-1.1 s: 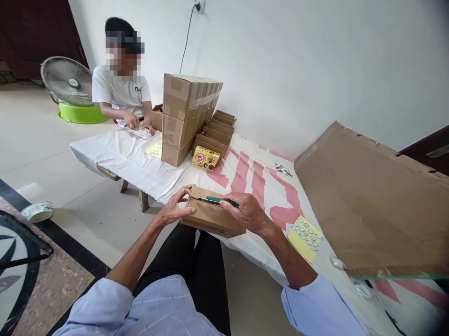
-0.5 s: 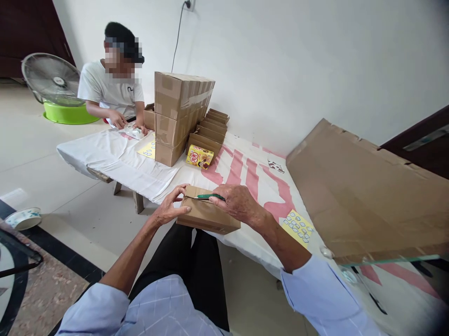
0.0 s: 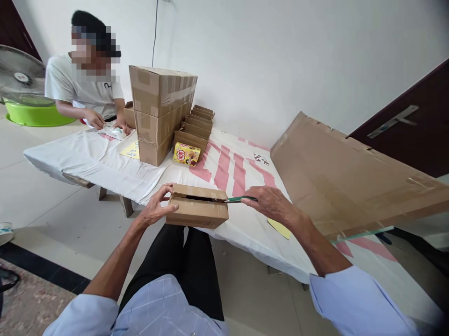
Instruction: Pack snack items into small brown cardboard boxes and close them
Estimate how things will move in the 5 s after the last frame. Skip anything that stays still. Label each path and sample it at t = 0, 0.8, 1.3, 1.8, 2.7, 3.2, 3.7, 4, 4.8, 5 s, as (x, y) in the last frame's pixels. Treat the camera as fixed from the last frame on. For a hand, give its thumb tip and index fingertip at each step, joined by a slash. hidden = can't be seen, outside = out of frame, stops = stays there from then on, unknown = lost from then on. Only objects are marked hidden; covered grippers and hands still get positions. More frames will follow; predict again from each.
small brown cardboard box: (197, 207) (199, 204) (198, 201) (198, 201) (200, 203) (200, 204) (199, 204) (200, 204) (199, 214) (201, 216)
green utility knife: (240, 199) (255, 218) (266, 232) stops
left hand: (177, 205)/(172, 196) (179, 194)/(180, 183) (180, 199)/(180, 181) (181, 201)/(180, 181) (183, 194)/(184, 187) (185, 195)/(187, 191) (191, 210)/(189, 192) (184, 201)/(182, 185) (180, 229)/(173, 186) (181, 230)/(175, 187)
right hand: (244, 197)/(243, 200) (234, 201)/(232, 195) (218, 200)/(213, 200) (221, 207)/(213, 205) (218, 202)/(215, 207) (218, 201)/(215, 208) unknown

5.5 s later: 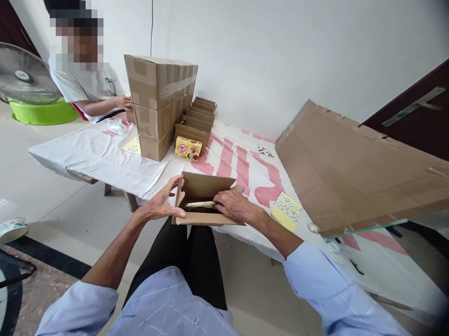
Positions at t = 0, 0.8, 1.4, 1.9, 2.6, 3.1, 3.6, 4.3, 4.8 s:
small brown cardboard box: (205, 200) (206, 198) (200, 182) (201, 179) (204, 176) (187, 167) (191, 173) (201, 177) (208, 180)
white Super Meal snack pouch: (203, 204) (225, 176) (245, 189) (231, 200) (222, 217) stops
left hand: (186, 215)/(184, 176) (184, 204)/(186, 169) (182, 192)/(180, 160) (179, 193)/(171, 168) (187, 198)/(179, 167) (166, 182)/(170, 167) (160, 183)/(168, 184) unknown
right hand: (216, 204)/(216, 208) (242, 172)/(242, 182) (261, 179)/(257, 186) (246, 192)/(241, 198) (229, 203)/(228, 207) (233, 202)/(230, 204) (229, 200)/(225, 199) (231, 213)/(233, 211) (234, 210)/(238, 208)

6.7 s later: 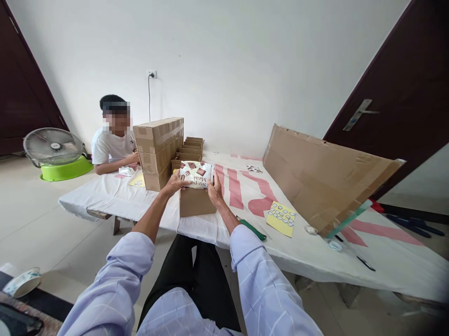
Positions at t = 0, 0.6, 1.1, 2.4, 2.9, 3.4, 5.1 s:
small brown cardboard box: (196, 201) (196, 201) (196, 201) (207, 200) (196, 190) (187, 181) (187, 182)
white Super Meal snack pouch: (196, 175) (201, 152) (195, 169) (159, 212) (163, 218) (188, 216) (218, 214)
left hand: (194, 183)/(187, 173) (193, 165)/(186, 152) (185, 175)/(181, 169) (154, 213)/(154, 210) (157, 218)/(159, 216) (181, 215)/(180, 217) unknown
right hand: (206, 177)/(211, 168) (215, 160)/(223, 144) (207, 180)/(213, 163) (216, 213)/(216, 200) unknown

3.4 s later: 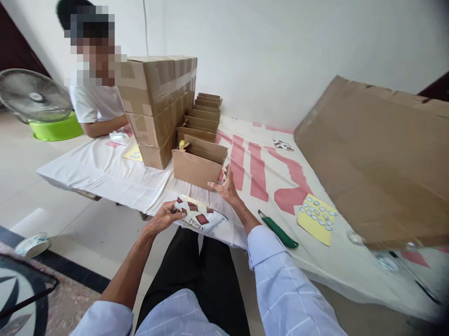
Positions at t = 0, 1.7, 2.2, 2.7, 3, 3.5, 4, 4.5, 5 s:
small brown cardboard box: (199, 163) (199, 168) (192, 161) (194, 150) (195, 146) stops
white Super Meal snack pouch: (199, 215) (236, 213) (241, 214) (242, 215) (242, 216) (242, 214) (240, 212) (218, 202) (197, 164)
right hand: (206, 181)/(226, 161) (243, 228)/(240, 218) (243, 224)/(240, 213) (243, 224)/(239, 213) (243, 224)/(239, 214) (242, 223)/(239, 213) (240, 221)/(239, 213) (224, 213)/(222, 207) (200, 168)/(205, 170)

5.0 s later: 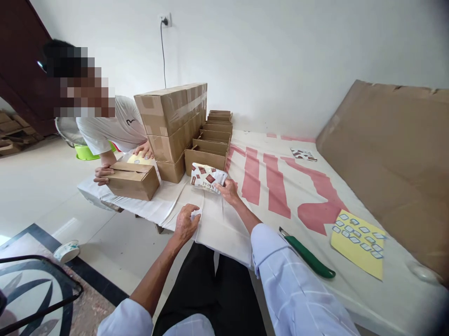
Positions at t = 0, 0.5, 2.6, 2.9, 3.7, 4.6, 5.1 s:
green utility knife: (307, 255) (307, 255) (309, 254) (311, 256) (311, 255) (270, 225) (274, 228)
small brown cardboard box: (133, 180) (133, 180) hidden hidden (224, 230) (226, 235) (226, 236)

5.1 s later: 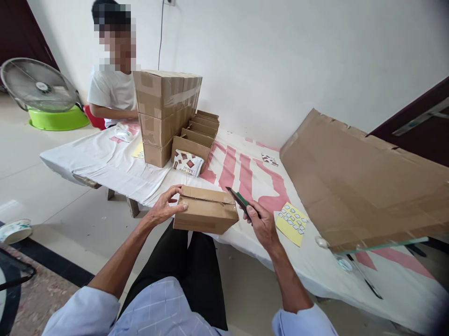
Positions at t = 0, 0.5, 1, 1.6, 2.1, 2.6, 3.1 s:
green utility knife: (243, 203) (210, 194) (204, 192) (235, 197) (273, 200) (252, 220) (245, 216)
left hand: (186, 205)/(182, 199) (186, 204)/(184, 197) (186, 205)/(183, 197) (185, 206)/(182, 198) (186, 205)/(187, 196) (185, 193)/(188, 191) (188, 204)/(191, 184)
right hand: (246, 204)/(239, 201) (214, 194)/(208, 196) (206, 192)/(203, 197) (239, 197)/(239, 205) (274, 204)/(266, 204) (252, 216)/(249, 211) (234, 214)/(233, 206)

